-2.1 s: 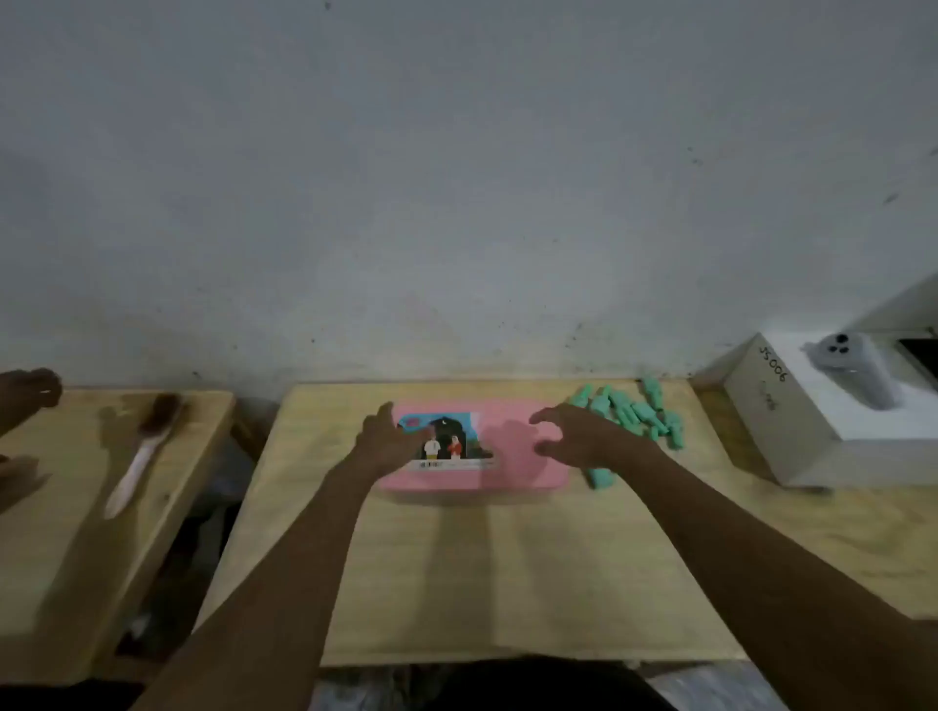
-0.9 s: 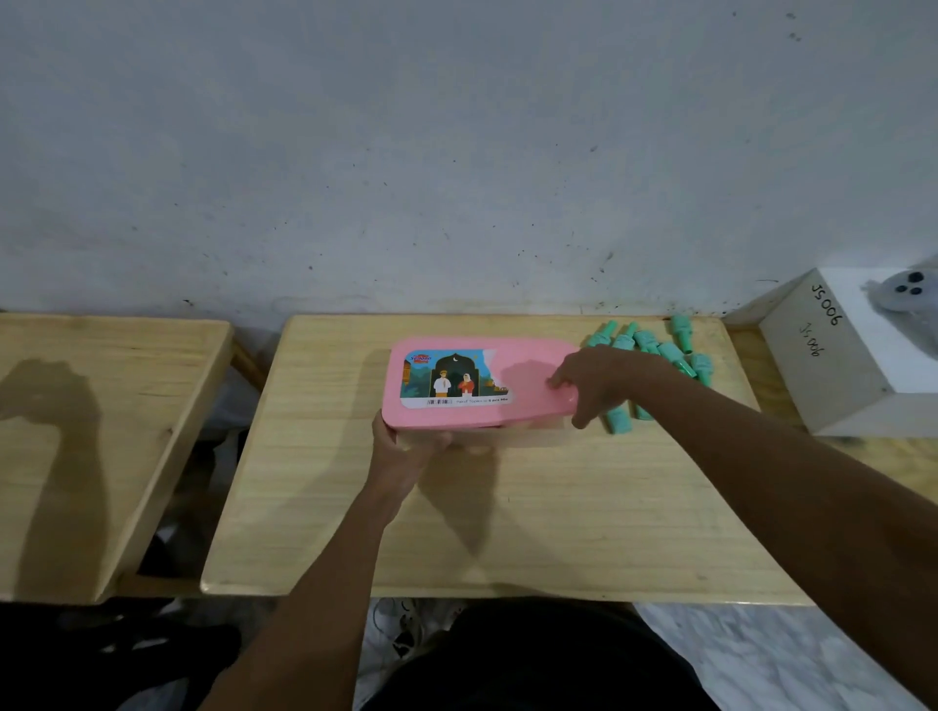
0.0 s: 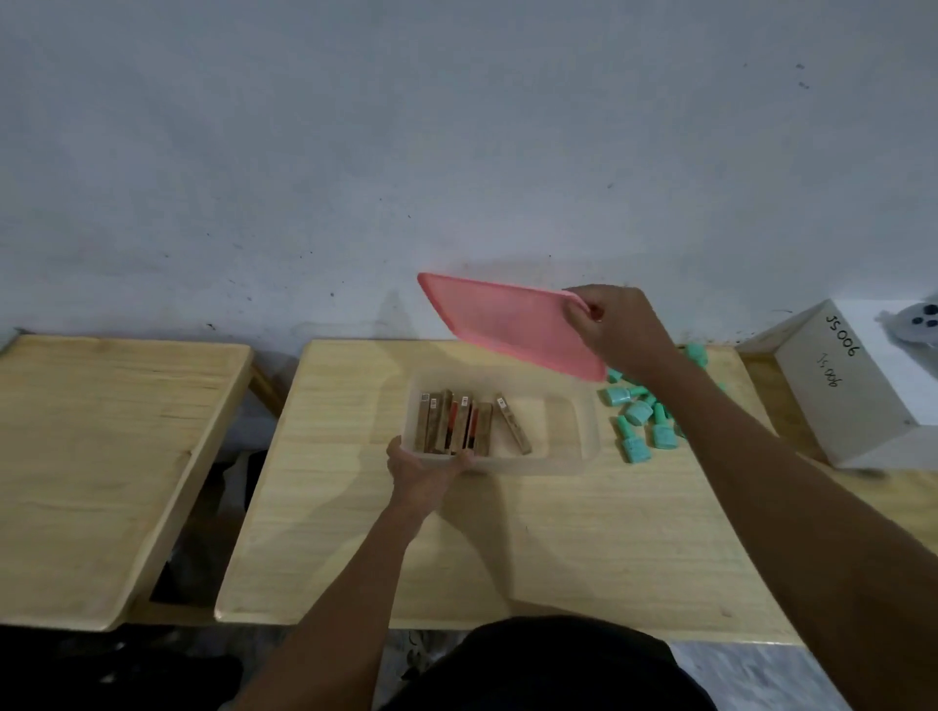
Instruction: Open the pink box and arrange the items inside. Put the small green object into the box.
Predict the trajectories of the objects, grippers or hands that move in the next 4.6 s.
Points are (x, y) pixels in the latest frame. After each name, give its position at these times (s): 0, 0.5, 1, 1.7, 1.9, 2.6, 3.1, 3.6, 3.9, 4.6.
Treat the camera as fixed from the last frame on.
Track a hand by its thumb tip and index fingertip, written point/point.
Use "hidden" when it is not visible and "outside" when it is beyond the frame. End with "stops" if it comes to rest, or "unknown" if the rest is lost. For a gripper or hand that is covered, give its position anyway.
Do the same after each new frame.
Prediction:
pink lid with picture label: (513, 325) (415, 376) (345, 454) (356, 449) stops
long narrow gold carton: (513, 424) (513, 424) (504, 418) (482, 427) (482, 419) stops
small green bottle: (621, 394) (621, 394) (621, 394) (621, 394) (621, 394) (621, 394) (621, 394) (629, 391) (633, 365) (535, 377)
small green bottle: (633, 443) (633, 443) (633, 443) (633, 443) (633, 443) (633, 443) (633, 443) (627, 430) (649, 433) (583, 387)
left hand: (471, 447)/(403, 433) (381, 400)/(395, 385) (290, 446)/(287, 451) (403, 416)/(407, 436) (402, 414)/(407, 435) (480, 398)/(465, 376) (643, 397)/(640, 382) (637, 399)/(628, 387) (651, 372)/(643, 366) (538, 372)/(530, 370)
right hand: (568, 300)/(561, 313) (394, 458)/(379, 417) (498, 427)/(500, 408) (480, 435)/(471, 434) (497, 433)/(495, 422) (634, 438)/(633, 421) (677, 437)/(669, 433) (633, 428)/(637, 426) (648, 422)/(648, 419) (585, 382)/(591, 377)

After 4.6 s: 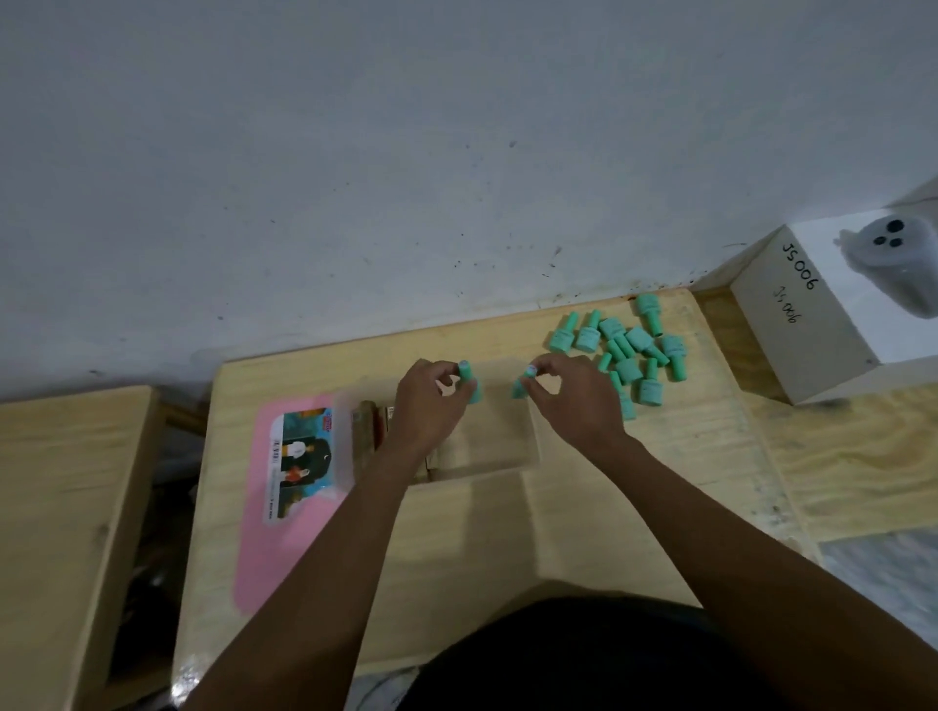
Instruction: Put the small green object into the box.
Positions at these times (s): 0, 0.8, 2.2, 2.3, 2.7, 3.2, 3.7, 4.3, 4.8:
small green bottle: (469, 381) (489, 385) stops
small green bottle: (596, 378) (596, 378) (596, 378) (595, 375) (589, 377) (582, 365) (493, 382) (489, 394) (493, 398)
small green bottle: (651, 386) (651, 386) (651, 386) (649, 384) (655, 377) (651, 376) (545, 379) (515, 388) (517, 393)
left hand: (472, 375)/(463, 372) (493, 387)/(493, 379) (609, 371)/(603, 362) (617, 369)/(610, 350) (610, 377)/(595, 371) (598, 358)/(593, 348) (496, 376)/(491, 376) (499, 395)/(492, 390) (500, 401)/(494, 387)
right hand: (525, 377)/(532, 367) (520, 385)/(528, 375) (672, 393)/(674, 385) (660, 381)/(663, 376) (645, 377)/(655, 383) (650, 371)/(662, 360) (543, 376)/(550, 364) (521, 390)/(527, 380) (523, 388)/(528, 373)

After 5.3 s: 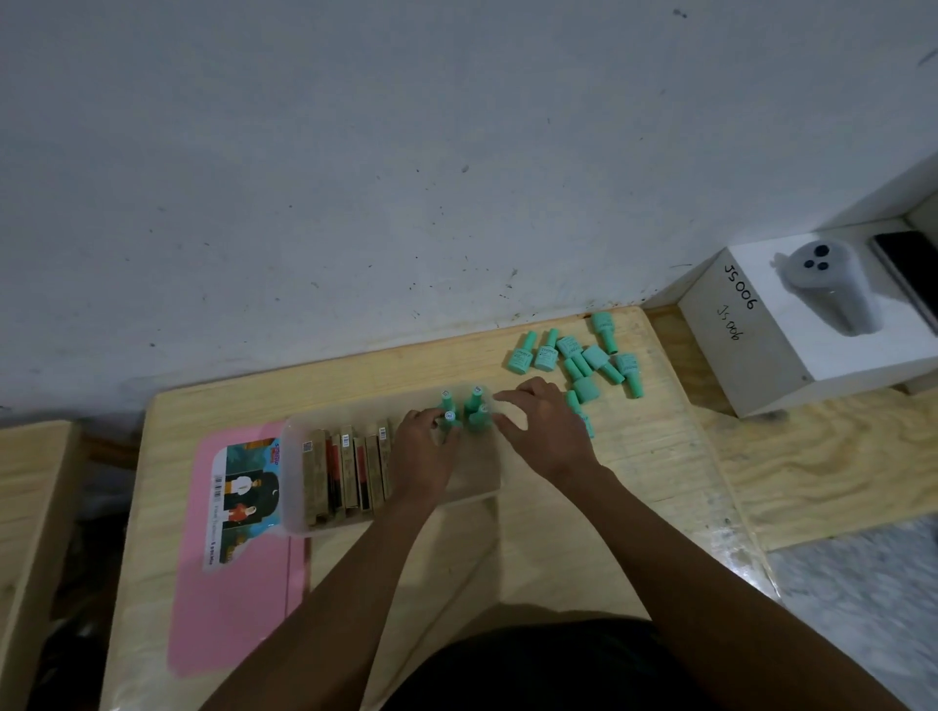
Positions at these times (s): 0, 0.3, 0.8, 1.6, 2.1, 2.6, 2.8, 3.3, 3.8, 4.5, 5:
small green bottle: (522, 355) (522, 355) (527, 345) (522, 348) (436, 419) (446, 438) (450, 434) stops
small green bottle: (580, 415) (580, 415) (568, 404) (600, 390) (504, 423) (490, 426) (486, 430) (484, 430) stops
small green bottle: (583, 384) (583, 384) (583, 384) (583, 384) (583, 384) (583, 384) (583, 384) (583, 384) (583, 384) (578, 371) (608, 361)
left hand: (457, 425)/(445, 411) (506, 409)/(495, 404) (527, 343)/(509, 340) (529, 337)/(518, 338) (439, 407)/(425, 400) (459, 447)/(448, 440) (464, 443)/(451, 432) (463, 444)/(454, 426) (477, 434)/(459, 425) (558, 349)/(540, 351) (558, 331)/(557, 336)
right hand: (495, 412)/(498, 391) (597, 417)/(597, 410) (565, 400)/(575, 406) (607, 367)/(617, 351) (503, 406)/(516, 394) (483, 430)/(491, 416) (485, 430)/(493, 417) (485, 430)/(494, 415) (577, 379)/(578, 372) (575, 380)/(583, 373) (605, 351)/(598, 349)

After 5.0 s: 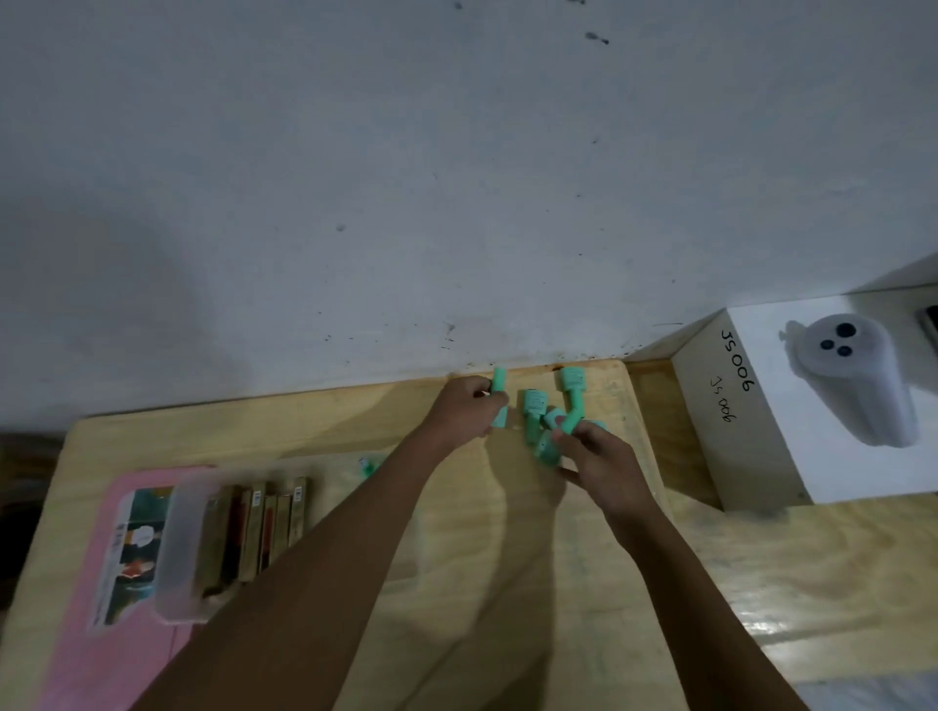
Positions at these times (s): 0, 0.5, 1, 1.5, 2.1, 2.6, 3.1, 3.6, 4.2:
small green bottle: (351, 527) (351, 527) (351, 527) (351, 527) (351, 527) (351, 516) (353, 516) (361, 511) (361, 511)
small green bottle: (498, 399) (369, 476) (336, 541) (359, 539) stops
small green bottle: (557, 438) (434, 508) (376, 558) (381, 561) (370, 573) stops
left hand: (505, 394)/(505, 398) (371, 469)/(362, 460) (343, 548)/(336, 532) (365, 559)/(364, 540) (360, 535)/(352, 525) (362, 511)/(358, 500) (361, 510)/(349, 489) (489, 484)/(486, 473) (533, 427)/(520, 421)
right hand: (555, 426)/(550, 421) (455, 483)/(457, 469) (394, 544)/(397, 522) (396, 540)/(400, 515) (400, 516)/(403, 490) (389, 508)/(393, 493) (392, 506)/(401, 487) (587, 505)/(584, 499) (591, 450)/(601, 443)

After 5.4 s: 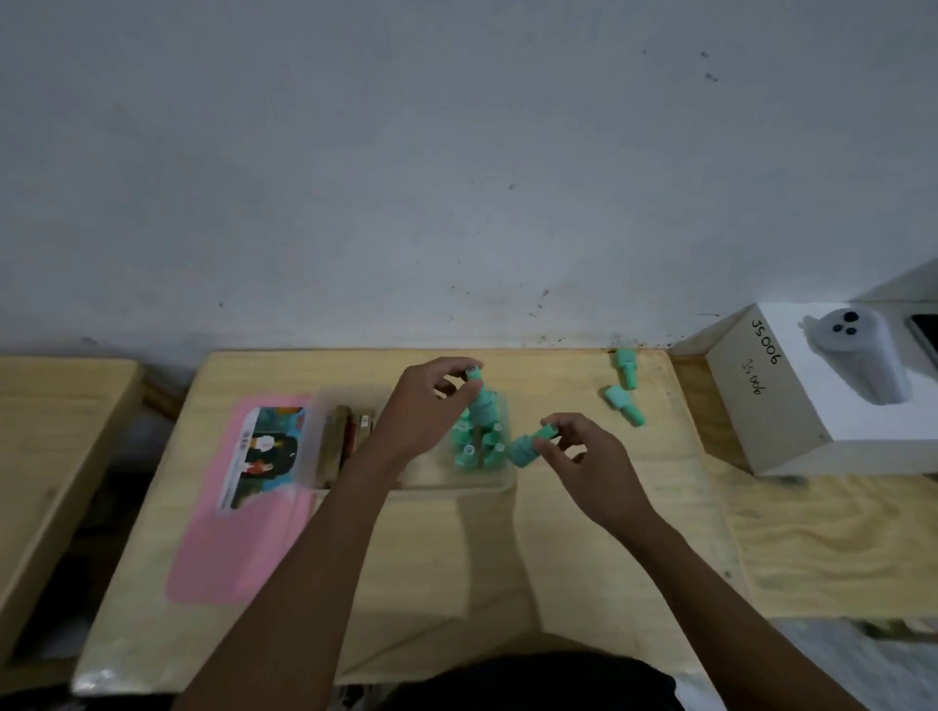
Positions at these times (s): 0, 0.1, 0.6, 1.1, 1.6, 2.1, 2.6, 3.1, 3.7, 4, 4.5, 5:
small green bottle: (481, 399) (465, 415) (456, 462) (465, 465) (466, 463) (473, 462) hidden hidden hidden hidden hidden hidden
small green bottle: (531, 446) (509, 453) (490, 461) stops
small green bottle: (627, 365) (627, 365) (627, 365) (627, 365) (627, 365) (627, 365) (627, 365) (629, 367) (617, 350) (582, 345) (492, 406) (445, 459)
small green bottle: (623, 403) (623, 403) (623, 403) (623, 403) (623, 403) (623, 403) (623, 403) (623, 405) (637, 409) (625, 411) (523, 459) (492, 472)
left hand: (478, 378)/(484, 363) (464, 394)/(470, 377) (457, 453)/(465, 439) (471, 465)/(478, 453) (471, 462)/(478, 461) (476, 463)/(487, 446) (581, 388)/(581, 383) (614, 376)/(638, 351) (624, 353)/(615, 356) (585, 339)/(585, 343) (506, 404)/(494, 405) (455, 457)/(438, 473)
right hand: (537, 439)/(540, 423) (514, 447)/(515, 431) (500, 453)/(492, 447) (496, 459)/(491, 446) (497, 458)/(493, 444) (530, 458)/(522, 446) (665, 443)/(660, 439) (627, 420)/(638, 396) (654, 405)/(651, 404) (650, 400)/(643, 401) (537, 448)/(536, 444) (492, 458)/(506, 465)

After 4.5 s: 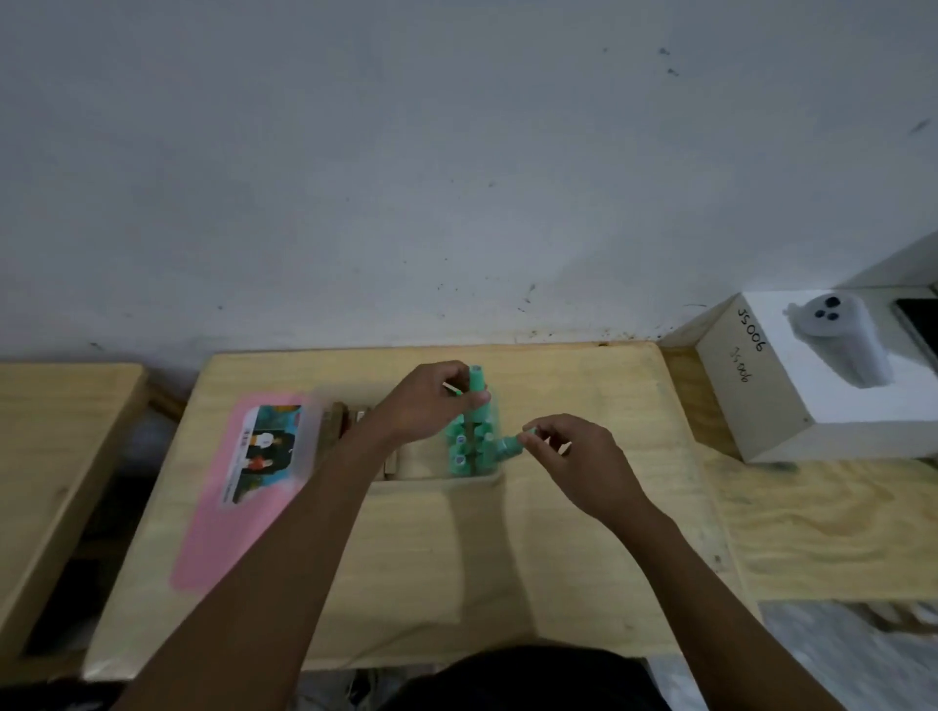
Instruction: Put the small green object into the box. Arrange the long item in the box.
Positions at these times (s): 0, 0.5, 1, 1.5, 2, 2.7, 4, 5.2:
small green bottle: (478, 396) (433, 448) (426, 444) (426, 443) (443, 459) (458, 468) (450, 466) hidden
small green bottle: (509, 447) (479, 462) (473, 459) (454, 458) (466, 455) (481, 467) hidden hidden
left hand: (490, 393)/(480, 395) (443, 446)/(425, 461) (434, 446)/(424, 457) (433, 447)/(428, 457) (445, 470)/(449, 469) (461, 460)/(456, 463) (354, 416)/(343, 408) (296, 447)/(304, 453)
right hand: (521, 435)/(521, 432) (480, 447)/(494, 454) (477, 455)/(488, 450) (454, 448)/(461, 447) (456, 441)/(451, 428) (491, 435)/(486, 426) (454, 451)/(456, 434) (318, 455)/(326, 409)

